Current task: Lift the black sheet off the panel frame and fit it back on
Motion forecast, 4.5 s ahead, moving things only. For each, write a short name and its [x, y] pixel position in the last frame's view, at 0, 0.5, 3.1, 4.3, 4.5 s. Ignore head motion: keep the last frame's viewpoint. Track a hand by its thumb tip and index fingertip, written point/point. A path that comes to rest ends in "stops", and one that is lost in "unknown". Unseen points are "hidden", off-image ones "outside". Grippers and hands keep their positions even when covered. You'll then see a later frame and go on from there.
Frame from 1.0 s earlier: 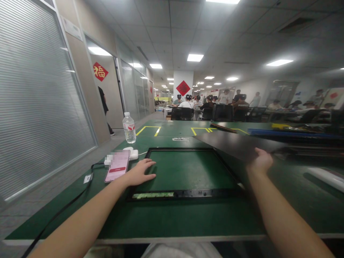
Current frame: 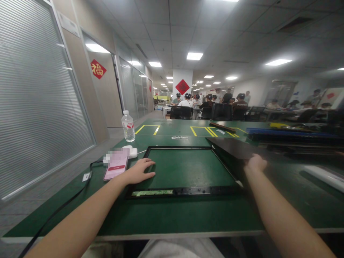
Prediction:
black sheet: [236, 149] [237, 150] [177, 153] [174, 155] [177, 156]
left hand: [156, 174]/[156, 164] [155, 174]/[155, 165] [135, 146]/[136, 145] [139, 147]/[139, 142] [142, 149]/[140, 145]
right hand: [251, 154]/[256, 153] [248, 159]/[252, 157] [219, 157]/[216, 155] [220, 157]/[219, 152] [222, 156]/[220, 152]

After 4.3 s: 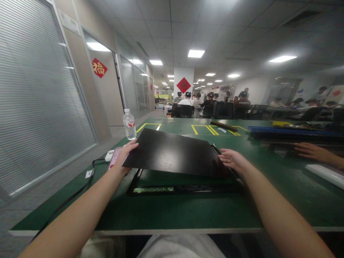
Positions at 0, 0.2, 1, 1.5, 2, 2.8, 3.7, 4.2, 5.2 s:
black sheet: [175, 153] [177, 154] [177, 154] [178, 153] [179, 155] [180, 155] [181, 155] stops
left hand: [140, 144]/[141, 140] [144, 147]/[141, 143] [143, 147]/[141, 143] [144, 147]/[142, 143] [145, 148]/[143, 144] [147, 149]/[145, 145] [149, 150]/[147, 146] stops

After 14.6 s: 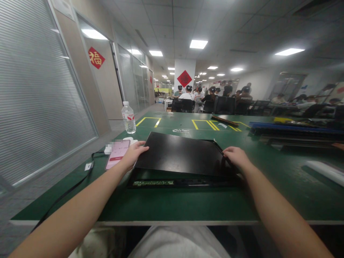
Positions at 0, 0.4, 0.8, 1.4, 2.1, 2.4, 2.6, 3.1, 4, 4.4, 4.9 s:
left hand: [151, 148]/[149, 144] [152, 148]/[149, 144] [151, 148]/[149, 145] [150, 154]/[149, 154] [149, 156]/[148, 157] [149, 156]/[148, 157] [148, 156]/[148, 156] [149, 156]/[148, 157] [151, 157]/[151, 150] [152, 171]/[156, 157] [145, 181]/[158, 161]

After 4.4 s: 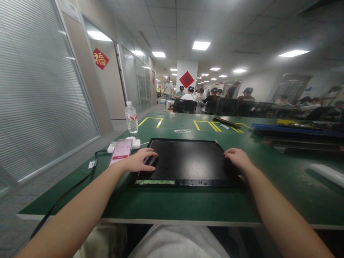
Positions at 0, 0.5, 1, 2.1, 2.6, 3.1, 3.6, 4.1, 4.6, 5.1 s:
left hand: [154, 170]/[158, 157] [148, 180]/[160, 160] [147, 180]/[162, 161] [141, 160]/[152, 154] [140, 161]/[152, 155] [140, 162]/[152, 156] [144, 158]/[152, 152] [145, 154]/[151, 145] [153, 150]/[148, 144] [155, 155]/[154, 148]

